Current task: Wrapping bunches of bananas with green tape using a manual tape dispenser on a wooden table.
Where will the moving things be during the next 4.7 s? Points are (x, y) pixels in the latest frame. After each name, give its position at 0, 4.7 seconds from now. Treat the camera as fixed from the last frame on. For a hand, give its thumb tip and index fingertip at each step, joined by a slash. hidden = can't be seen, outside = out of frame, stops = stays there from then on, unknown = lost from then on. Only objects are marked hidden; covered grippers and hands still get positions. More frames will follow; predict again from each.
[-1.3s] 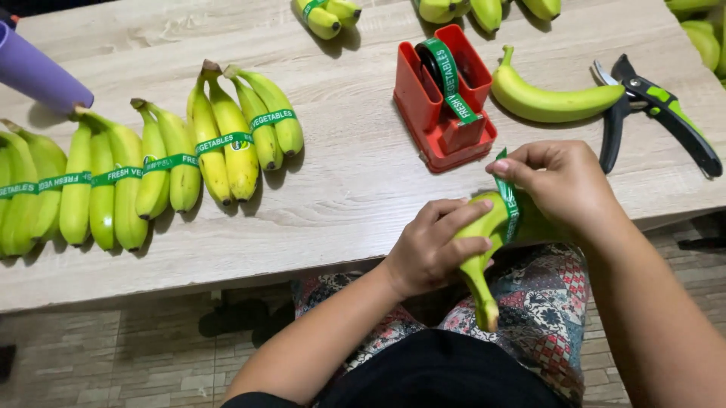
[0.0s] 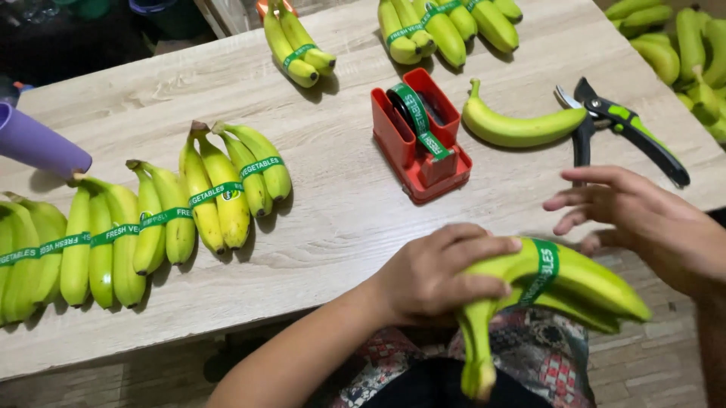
green banana pair with tape band: (542, 278) outside
left hand: (499, 313)/(506, 291) (422, 181)/(412, 144)
right hand: (591, 225)/(549, 194) outside

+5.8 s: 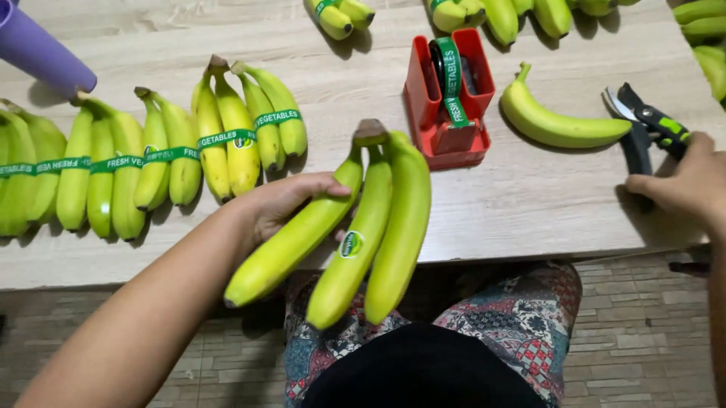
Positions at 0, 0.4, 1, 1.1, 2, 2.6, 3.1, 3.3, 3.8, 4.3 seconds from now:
green banana pair with oval sticker: (329, 238) (347, 245) (399, 267) (401, 263) (416, 246) (361, 229) (344, 222) (353, 229) (373, 233) (390, 249)
plain green banana pair: (402, 227) (416, 256) (448, 263) (450, 260) (440, 255) (434, 253) (422, 251) (427, 262) (435, 266) (438, 260)
black and green pruning shears: (651, 134) (607, 169) (509, 247) (510, 236) (453, 262) (519, 266) (480, 267) (468, 257) (478, 245) (467, 239)
left hand: (348, 192)/(360, 197) (370, 182)/(388, 202) (411, 220)/(416, 235) (418, 227)/(415, 231) (461, 232)/(419, 230) (387, 184)/(394, 201) (354, 159)/(390, 186) (363, 161)/(398, 192) (377, 169)/(410, 200) (398, 202)/(416, 216)

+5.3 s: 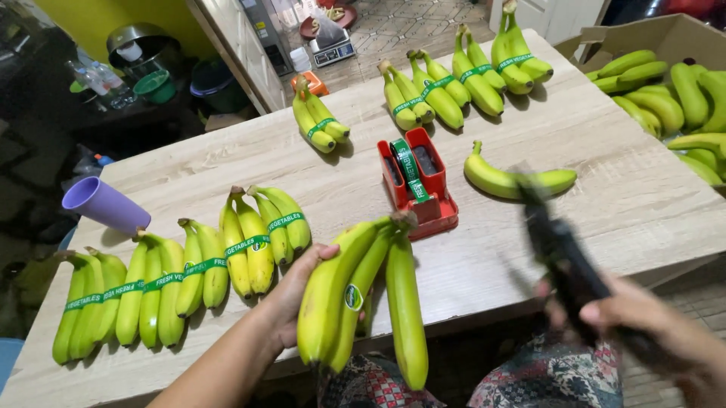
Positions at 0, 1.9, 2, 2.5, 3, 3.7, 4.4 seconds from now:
green banana pair with oval sticker: (338, 292) (289, 331) (318, 321) (383, 287) (449, 272) (451, 277) (459, 272)
plain green banana pair: (405, 306) (587, 176) (580, 139) (546, 147) stops
black and green pruning shears: (559, 255) (635, 196) stops
left hand: (336, 250)/(371, 274) (342, 364)/(410, 376) (336, 343)/(402, 353) (357, 308)/(362, 270) (351, 289)/(360, 273) (422, 226)/(408, 213) (428, 324)/(392, 252)
right hand: (587, 309)/(547, 289) (661, 130)/(675, 119) (653, 106)/(681, 94) (492, 249)/(527, 187) (485, 287)/(469, 248) (421, 192)/(422, 198) (536, 385)/(506, 363)

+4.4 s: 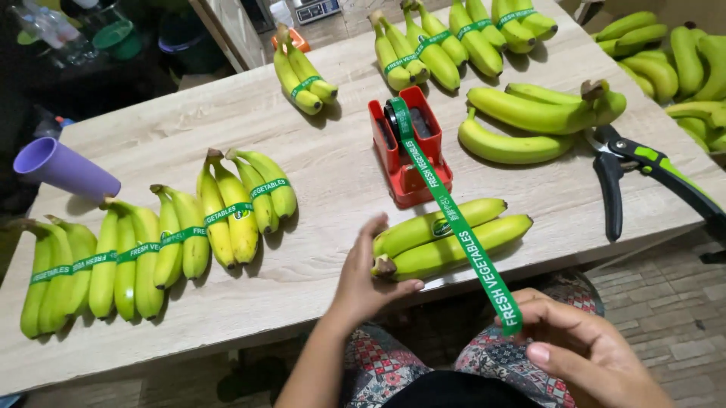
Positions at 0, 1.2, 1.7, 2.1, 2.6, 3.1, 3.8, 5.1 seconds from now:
green banana pair with oval sticker: (451, 239) (469, 241) (477, 242) (481, 240) (462, 239) (470, 240) (458, 235) (459, 236)
left hand: (420, 290)/(384, 218) (438, 282)/(405, 232) (444, 283)/(410, 233) (451, 285)/(414, 232) (452, 286)/(411, 234) (455, 287)/(418, 232) (442, 284)/(418, 223) (443, 268)/(441, 223)
right hand: (529, 348)/(499, 328) (527, 368)/(508, 333) (524, 370)/(507, 332) (504, 333)/(497, 332) (473, 268)/(468, 288) (501, 231)/(469, 243) (526, 216)/(494, 189) (434, 177)/(440, 207)

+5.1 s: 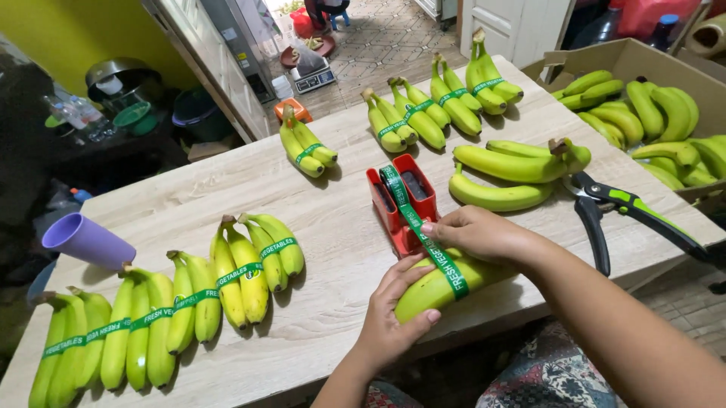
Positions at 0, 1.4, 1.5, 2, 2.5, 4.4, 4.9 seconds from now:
green banana pair with oval sticker: (451, 281) (473, 315) (488, 331) (460, 316) (416, 290) (279, 173) (279, 173)
plain green banana pair: (520, 162) (520, 162) (520, 162) (520, 162) (520, 162) (601, 210) (510, 346)
left hand: (437, 312)/(432, 270) (467, 364)/(448, 322) (473, 383)/(460, 347) (427, 329)/(425, 307) (401, 288)/(400, 275) unknown
right hand: (421, 228)/(431, 255) (440, 276)/(443, 267) (457, 291)/(445, 256) (513, 334)/(476, 308) (493, 279)/(483, 260) (661, 165)/(693, 132) (497, 288)/(490, 264)

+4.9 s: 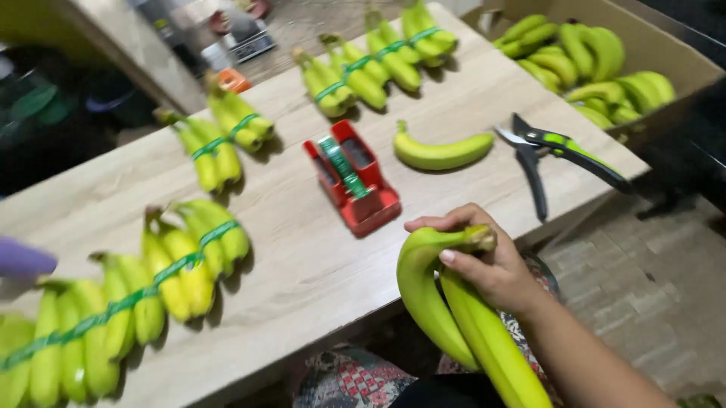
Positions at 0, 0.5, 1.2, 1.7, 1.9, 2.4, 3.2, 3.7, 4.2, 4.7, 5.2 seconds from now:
plain green banana pair: (459, 312) (452, 337) (427, 360) (431, 347) (411, 341) (419, 351) (392, 271) (393, 259) (389, 260) stops
left hand: outside/(422, 353) (400, 277)/(396, 260) (326, 280)/(327, 265) (364, 283)/(386, 247) (376, 282)/(374, 248) (412, 295)/(379, 251) (383, 293)/(356, 243) (375, 287)/(346, 240) (378, 294)/(347, 238) (368, 292)/(350, 239) (378, 302)/(346, 241)
right hand: (444, 254)/(436, 231) (436, 263)/(416, 258) (467, 308)/(454, 300) (408, 255)/(403, 247) (391, 261)/(390, 257) (379, 268)/(372, 231) (442, 310)/(394, 237) (426, 289)/(414, 250) (424, 287)/(418, 255) (421, 285)/(410, 255) (421, 285)/(410, 257)

